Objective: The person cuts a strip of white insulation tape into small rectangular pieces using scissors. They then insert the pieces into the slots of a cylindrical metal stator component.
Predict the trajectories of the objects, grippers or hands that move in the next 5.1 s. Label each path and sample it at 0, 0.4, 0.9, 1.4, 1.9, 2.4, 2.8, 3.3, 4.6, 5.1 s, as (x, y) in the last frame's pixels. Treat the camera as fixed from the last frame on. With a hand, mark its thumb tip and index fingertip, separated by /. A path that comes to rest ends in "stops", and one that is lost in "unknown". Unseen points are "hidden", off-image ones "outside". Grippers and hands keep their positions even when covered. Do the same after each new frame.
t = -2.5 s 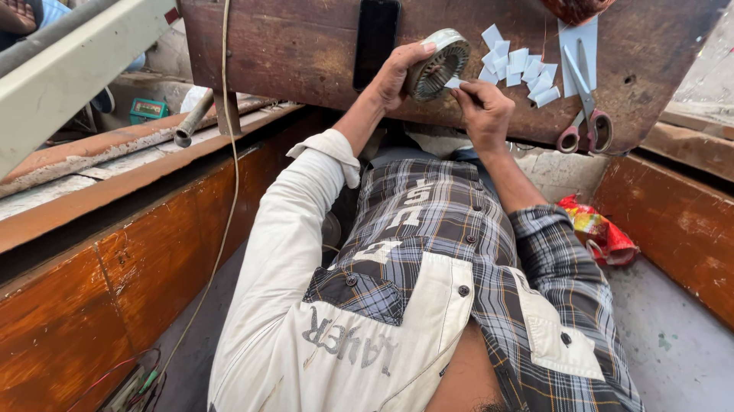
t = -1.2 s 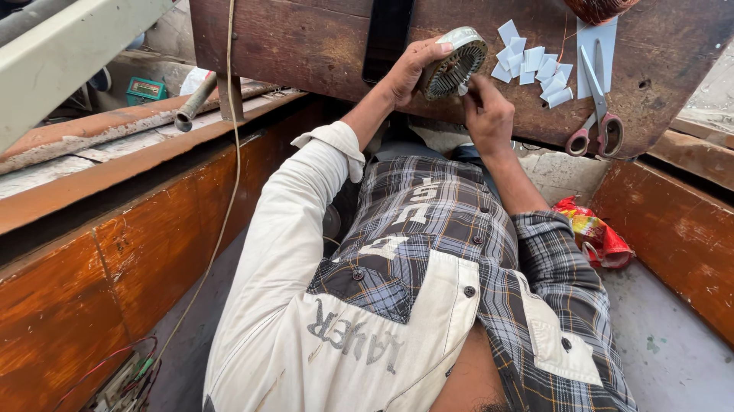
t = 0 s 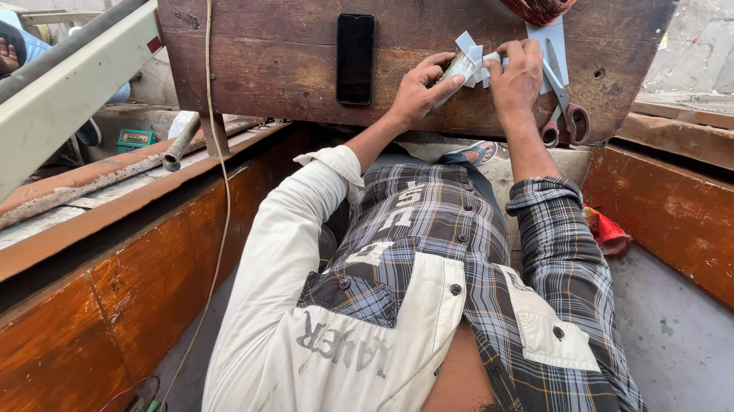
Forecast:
cylindrical slotted metal stator: (452, 78) (443, 81) (427, 72) (424, 70) (426, 73) (429, 78) (431, 80) (430, 74) (417, 78) (424, 76)
small white insulation piece: hidden (506, 64) (449, 94) (436, 95) hidden hidden hidden hidden hidden hidden
small white insulation piece: hidden hidden hidden hidden hidden hidden hidden hidden (454, 102) (435, 98)
left hand: (458, 83)/(444, 96) (448, 76)/(437, 94) (420, 53)/(431, 62) (411, 49)/(424, 61) (413, 53)/(425, 63) (426, 65)/(438, 56) (429, 72)/(438, 77) (426, 68)/(437, 63) (409, 50)/(429, 49) (412, 46)/(427, 59)
right hand: (490, 61)/(502, 52) (508, 67)/(512, 49) (455, 97)/(458, 88) (438, 101)/(443, 99) (433, 94)/(437, 95) (435, 99)/(437, 94) (439, 93)/(460, 78) (436, 93)/(458, 61) (457, 107)/(463, 110) (435, 103)/(441, 103)

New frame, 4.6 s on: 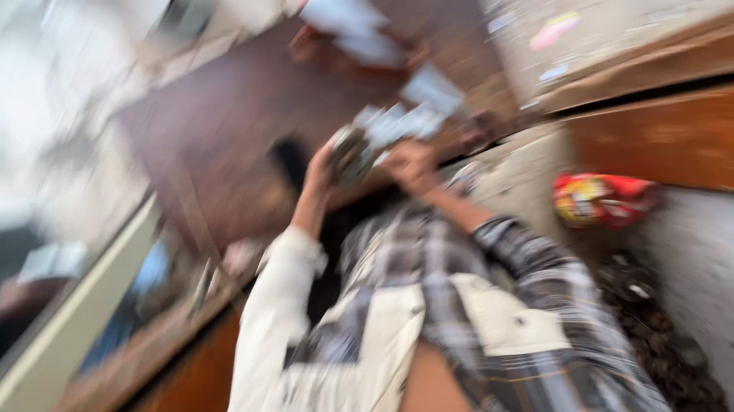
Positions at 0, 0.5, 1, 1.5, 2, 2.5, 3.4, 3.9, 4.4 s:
cylindrical slotted metal stator: (350, 154) (350, 151) (354, 152) (357, 153) (367, 152) (365, 152) (351, 154) (356, 155) (361, 154)
small white insulation piece: hidden hidden hidden hidden hidden (399, 111) (367, 167) hidden hidden
left hand: (330, 140)/(348, 130) (327, 137)/(348, 138) (334, 140)/(352, 140) (344, 143)/(358, 138) (363, 146)/(370, 156) (359, 145)/(368, 147) (329, 144)/(349, 143) (341, 146)/(355, 143) (354, 147)/(363, 141)
right hand: (385, 160)/(391, 160) (369, 165)/(373, 163) (372, 166)/(371, 155) (370, 161)/(371, 157) (396, 115)/(392, 100) (398, 114)/(395, 104) (366, 166)/(369, 164) (372, 164)/(374, 158) (391, 129)/(393, 113)

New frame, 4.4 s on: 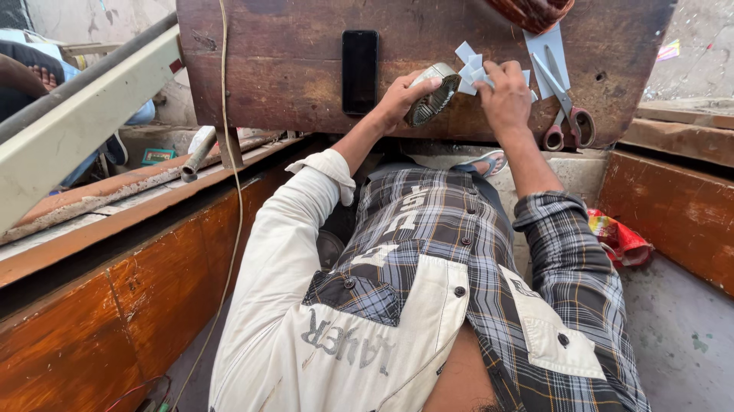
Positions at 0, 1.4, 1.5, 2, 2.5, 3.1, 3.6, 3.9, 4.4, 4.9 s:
small white insulation piece: (481, 77) (435, 109) (433, 108) (435, 115) hidden hidden hidden hidden hidden hidden
left hand: (432, 83)/(440, 81) (418, 82)/(422, 90) (419, 83)/(422, 89) (423, 88)/(429, 87) (423, 90)/(429, 82) (427, 97)/(429, 81) (426, 92)/(429, 81) (429, 103)/(432, 81) (427, 108)/(439, 82) (428, 107)/(440, 83)
right hand: (475, 83)/(487, 66) (437, 109)/(442, 109) (435, 109)/(441, 110) (440, 115)/(439, 104) (437, 117)/(439, 110) (436, 119)/(438, 110) (431, 138)/(437, 112) (441, 126)/(447, 105) (431, 117)/(456, 75) (430, 118)/(457, 78)

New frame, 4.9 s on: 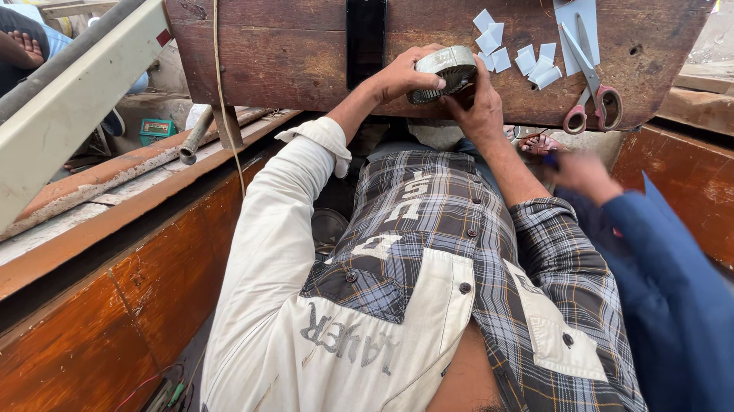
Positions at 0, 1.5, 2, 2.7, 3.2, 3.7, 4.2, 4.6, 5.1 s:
small white insulation piece: (501, 59) (501, 59) (496, 61) (465, 94) (454, 90) (453, 94) hidden hidden hidden
left hand: (441, 88)/(454, 59) (447, 63)/(457, 56) (440, 58)/(452, 53) (443, 55)/(452, 56) (433, 51)/(443, 63) (439, 60)/(450, 61) (443, 68)/(452, 55) stops
right hand: (442, 98)/(474, 54) (498, 66)/(513, 58) (494, 67)/(507, 60) (464, 102)/(472, 97) (451, 90)/(455, 93) (455, 102)/(458, 94) (451, 93)/(465, 90) stops

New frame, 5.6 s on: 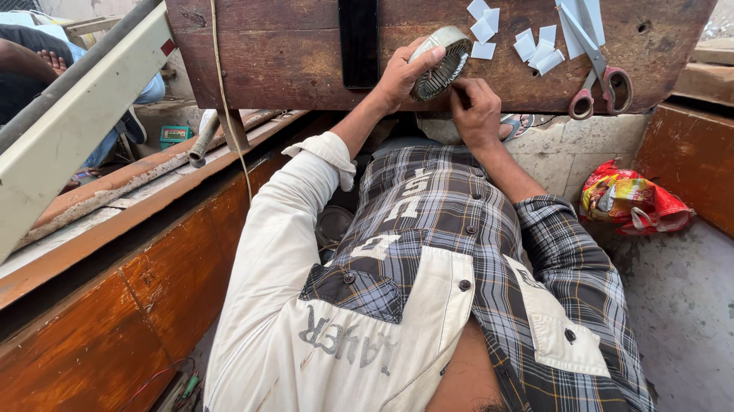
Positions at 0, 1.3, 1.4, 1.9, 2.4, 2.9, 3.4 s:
cylindrical slotted metal stator: (440, 64) (465, 79) (470, 79) stops
scissors with reddish handles: (599, 64) (599, 64) (599, 64) (599, 64) (595, 68) (524, 124) (522, 127)
small white insulation piece: hidden hidden hidden (419, 29) (488, 63) (500, 35) (493, 31)
left hand: (437, 53)/(446, 45) (438, 73)/(438, 65) (438, 73)/(437, 65) (417, 31)/(410, 33) (493, 61)/(504, 45) (506, 35)/(518, 20) (498, 27)/(510, 16)
right hand: (455, 90)/(455, 83) (463, 90)/(466, 86) (463, 88)/(464, 83) (495, 82)/(495, 80) (582, 102)/(626, 70) (517, 168)/(504, 122) (551, 174)/(502, 143)

